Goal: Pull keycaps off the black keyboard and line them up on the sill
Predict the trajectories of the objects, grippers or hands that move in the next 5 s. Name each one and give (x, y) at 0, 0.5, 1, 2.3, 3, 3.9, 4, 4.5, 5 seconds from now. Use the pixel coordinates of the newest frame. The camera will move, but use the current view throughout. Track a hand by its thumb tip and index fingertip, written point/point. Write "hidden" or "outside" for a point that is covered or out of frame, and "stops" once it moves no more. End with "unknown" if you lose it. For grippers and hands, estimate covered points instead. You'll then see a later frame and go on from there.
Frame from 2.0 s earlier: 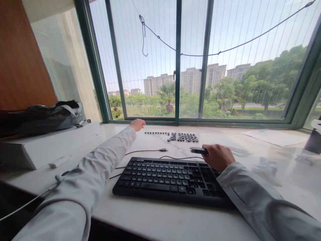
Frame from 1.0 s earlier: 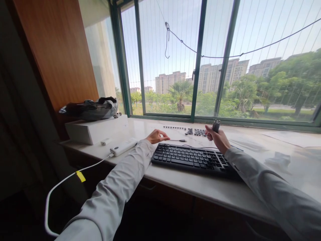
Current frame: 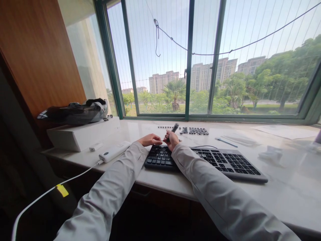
black keycap puller brush tool: (173, 131) (173, 130) hidden (162, 129) (161, 134) (160, 133) (160, 132) (162, 131) (164, 129)
left hand: (163, 143)/(159, 146) (161, 147)/(162, 146) (160, 148)/(160, 146) (158, 147)/(158, 147) (158, 137)/(158, 137) (160, 135)/(160, 133) stops

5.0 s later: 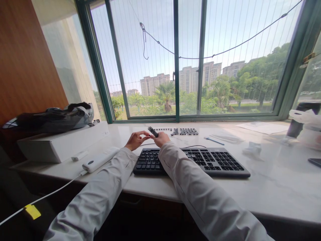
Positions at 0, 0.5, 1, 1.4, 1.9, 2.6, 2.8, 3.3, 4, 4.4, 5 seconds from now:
black keycap puller brush tool: (153, 132) (154, 132) (154, 133) (154, 133) (153, 134) (152, 134) (153, 134) (152, 132) (155, 131) (157, 129) (160, 126)

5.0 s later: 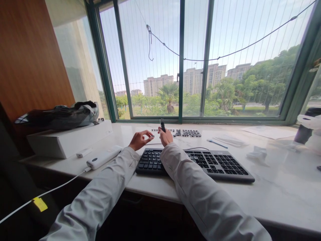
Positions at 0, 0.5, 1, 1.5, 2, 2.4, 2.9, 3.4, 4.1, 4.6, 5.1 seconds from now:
black keycap puller brush tool: (163, 127) (158, 130) (157, 132) (157, 131) (157, 131) (159, 130) (155, 133) (170, 138) (207, 138) (209, 139) (212, 141)
small black keycap: (153, 137) (153, 137) (154, 136) (153, 137) (151, 137) (150, 137) (148, 137) (146, 137) (144, 137) (147, 132) (150, 128)
left hand: (154, 137)/(153, 136) (154, 138)/(152, 137) (154, 136)/(153, 137) (153, 135)/(152, 139) (153, 135)/(152, 139) (154, 136)/(152, 135) (150, 137)/(149, 135) (146, 141)/(145, 140) (145, 139)/(146, 137) (147, 133)/(147, 131) (149, 130)/(150, 129)
right hand: (159, 128)/(157, 133) (154, 135)/(155, 137) (154, 135)/(155, 138) (153, 136)/(155, 138) (153, 136)/(154, 139) (154, 136)/(154, 137) (154, 137)/(155, 138) (175, 140)/(176, 141) (212, 140)/(211, 140) (214, 141)/(214, 143) (214, 141)/(216, 145)

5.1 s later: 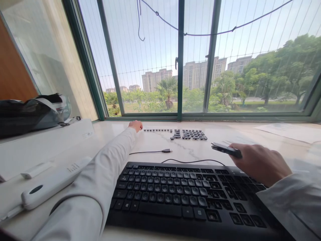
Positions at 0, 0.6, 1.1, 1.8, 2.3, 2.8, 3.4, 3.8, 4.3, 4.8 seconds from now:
black keycap puller brush tool: (227, 150) (226, 151) (226, 150) (226, 150) (226, 150) (227, 150) (226, 150) (229, 141) (239, 138) (252, 134)
left hand: (141, 130)/(142, 129) (142, 131)/(142, 130) (142, 131)/(142, 129) (141, 132)/(140, 129) (141, 131)/(142, 130) (142, 131)/(142, 130) (141, 131)/(141, 128) (139, 129)/(139, 128) (142, 136)/(141, 136) (139, 152)/(140, 151)
right hand: (230, 151)/(233, 156) (230, 152)/(233, 158) (230, 151)/(233, 157) (231, 151)/(233, 157) (231, 151)/(233, 157) (232, 152)/(234, 158) (231, 152)/(231, 156) (230, 145)/(232, 146) unknown

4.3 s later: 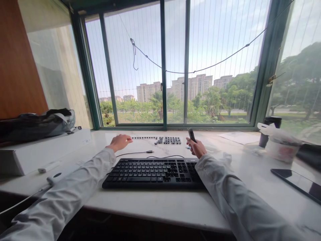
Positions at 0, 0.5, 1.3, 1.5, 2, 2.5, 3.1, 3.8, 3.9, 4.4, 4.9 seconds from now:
black keycap puller brush tool: (190, 140) (192, 137) (144, 136) (143, 141) (141, 142) (141, 141) (139, 141) (135, 140) (134, 140) (131, 140) (127, 140)
left hand: (132, 141)/(131, 141) (129, 151)/(130, 152) (126, 161)/(129, 158) (128, 161)/(130, 158) (127, 161)/(129, 159) (129, 158)/(130, 157) (127, 159)/(127, 159) (125, 162)/(129, 159) (125, 162)/(128, 160) stops

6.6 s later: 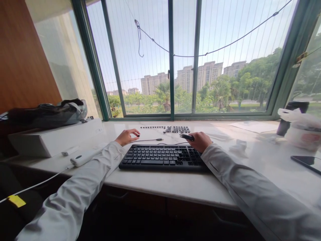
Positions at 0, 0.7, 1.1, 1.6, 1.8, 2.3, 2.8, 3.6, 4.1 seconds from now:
small black keycap: (138, 137) (138, 137) (138, 136) (138, 136) (137, 134) (130, 136) (134, 132) (139, 127) (138, 127)
left hand: (139, 138)/(139, 135) (139, 137)/(140, 136) (138, 137)/(139, 135) (139, 137)/(139, 135) (137, 135)/(138, 134) (131, 137)/(130, 136) (133, 129)/(133, 129) (139, 128)/(139, 127) (141, 128)/(139, 127)

